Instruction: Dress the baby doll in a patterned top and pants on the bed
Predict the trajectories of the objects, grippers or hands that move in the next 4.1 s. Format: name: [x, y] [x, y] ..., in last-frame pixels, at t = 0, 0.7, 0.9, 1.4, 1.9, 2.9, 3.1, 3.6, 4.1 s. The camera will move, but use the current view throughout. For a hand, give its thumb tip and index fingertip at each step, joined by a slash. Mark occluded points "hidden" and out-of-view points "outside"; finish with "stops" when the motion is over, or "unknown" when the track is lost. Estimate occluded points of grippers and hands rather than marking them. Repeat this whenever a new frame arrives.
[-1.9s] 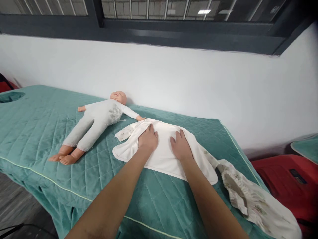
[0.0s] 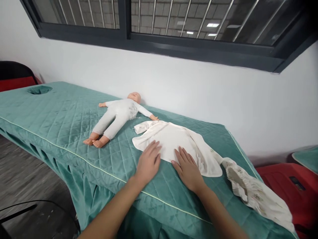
white patterned baby top: [174, 143] [175, 142] [176, 142] [176, 142] [178, 142] [179, 145] stops
left hand: [158, 153]/[161, 146] [141, 129]/[143, 126] [138, 129]/[143, 126] [136, 130]/[139, 125] [136, 124]/[140, 121] [137, 122]/[138, 121] [137, 125]/[138, 125] [143, 140]/[139, 135] [164, 155]/[172, 149]
right hand: [173, 160]/[174, 150] [155, 125]/[157, 121] [156, 126]/[157, 122] [157, 128]/[157, 128] [161, 128]/[160, 126] [163, 127]/[161, 126] [162, 127]/[163, 130] [165, 129]/[165, 126] [173, 128]/[173, 124]

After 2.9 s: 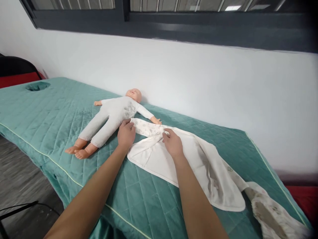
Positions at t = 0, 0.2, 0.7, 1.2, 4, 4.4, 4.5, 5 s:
white patterned baby top: [185, 158] [185, 158] [186, 160] [186, 161] [195, 179] [195, 179] [195, 179] [175, 155]
left hand: [133, 127]/[136, 124] [133, 129]/[135, 129] [138, 151]/[134, 143] [163, 175]/[174, 167] [145, 157]/[147, 154] stops
right hand: [165, 134]/[163, 132] [164, 133]/[164, 137] [168, 135]/[168, 131] [177, 135]/[177, 130] unknown

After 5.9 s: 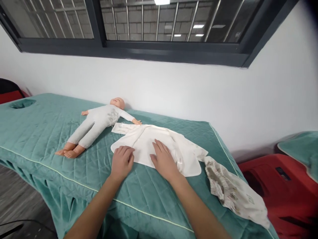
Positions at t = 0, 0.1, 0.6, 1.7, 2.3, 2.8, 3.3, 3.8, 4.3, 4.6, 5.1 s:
baby doll with white cloth body: [101, 117] [101, 117] [101, 117] [101, 117] [99, 111] [148, 132] [156, 135] [154, 139] [163, 142] [167, 145] [167, 145]
white patterned baby top: [157, 145] [157, 145] [157, 145] [157, 145] [157, 145] [157, 145] [157, 145] [140, 151] [144, 147] stops
left hand: [131, 152]/[135, 150] [134, 155]/[138, 154] [133, 153]/[137, 152] [74, 119]/[75, 117] [82, 107]/[89, 115] [135, 131]/[140, 132] [145, 136]/[148, 137] [139, 134]/[139, 132] [133, 129]/[135, 132] [129, 129]/[132, 130] [126, 128]/[128, 128]
right hand: [154, 153]/[153, 143] [154, 146]/[157, 138] [160, 135]/[165, 131] [120, 109]/[126, 103] [109, 93]/[125, 94] [157, 109]/[171, 109] [165, 116]/[173, 115] [135, 125]/[134, 121] [141, 125]/[143, 122] [143, 130]/[144, 125] [142, 131]/[146, 129]

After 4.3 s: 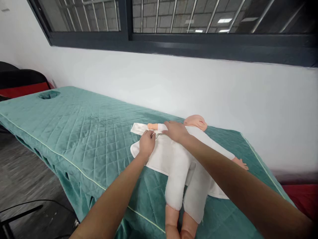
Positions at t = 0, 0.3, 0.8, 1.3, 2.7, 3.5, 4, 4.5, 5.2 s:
baby doll with white cloth body: [190, 154] [198, 159] [197, 159] [195, 158] [191, 153] [183, 154] stops
white patterned baby top: [163, 154] [166, 157] [165, 157] [165, 157] [211, 174] [174, 142] [169, 145] [174, 149] [171, 141]
left hand: [154, 133]/[155, 136] [150, 132]/[152, 134] [147, 131]/[149, 132] [160, 137]/[160, 139] [177, 131]/[176, 134] [188, 162]/[194, 158] [152, 168]/[159, 158] [179, 170]/[180, 172] [201, 138]/[196, 133]
right hand: [163, 130]/[165, 127] [166, 136]/[167, 130] [165, 137]/[168, 134] [163, 135]/[167, 132] [210, 147]/[207, 152] [200, 149]/[196, 145] stops

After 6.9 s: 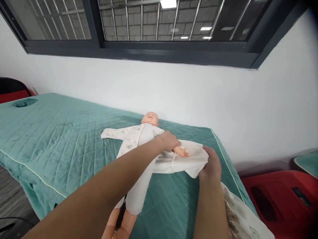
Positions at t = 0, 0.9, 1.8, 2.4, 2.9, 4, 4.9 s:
white patterned baby top: [171, 161] [171, 161] [149, 152] [147, 149] stops
left hand: [174, 150]/[175, 148] [171, 146]/[173, 143] [158, 139]/[159, 138] [149, 127]/[150, 127] [147, 125]/[149, 123] [150, 127]/[154, 127] [150, 127]/[153, 127]

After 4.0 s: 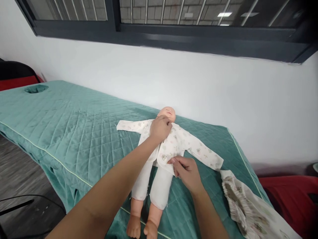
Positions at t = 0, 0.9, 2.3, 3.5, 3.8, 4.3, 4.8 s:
white patterned baby top: [166, 144] [166, 145] [160, 141] stops
left hand: [169, 123]/[172, 123] [170, 122]/[172, 123] [134, 159]/[138, 154] [131, 159]/[133, 160] [130, 159]/[133, 160] stops
right hand: [171, 158]/[167, 165] [172, 158]/[168, 165] [183, 173]/[184, 163] [184, 176]/[186, 169] [182, 178]/[184, 167] [182, 152]/[183, 145] [170, 121]/[171, 125]

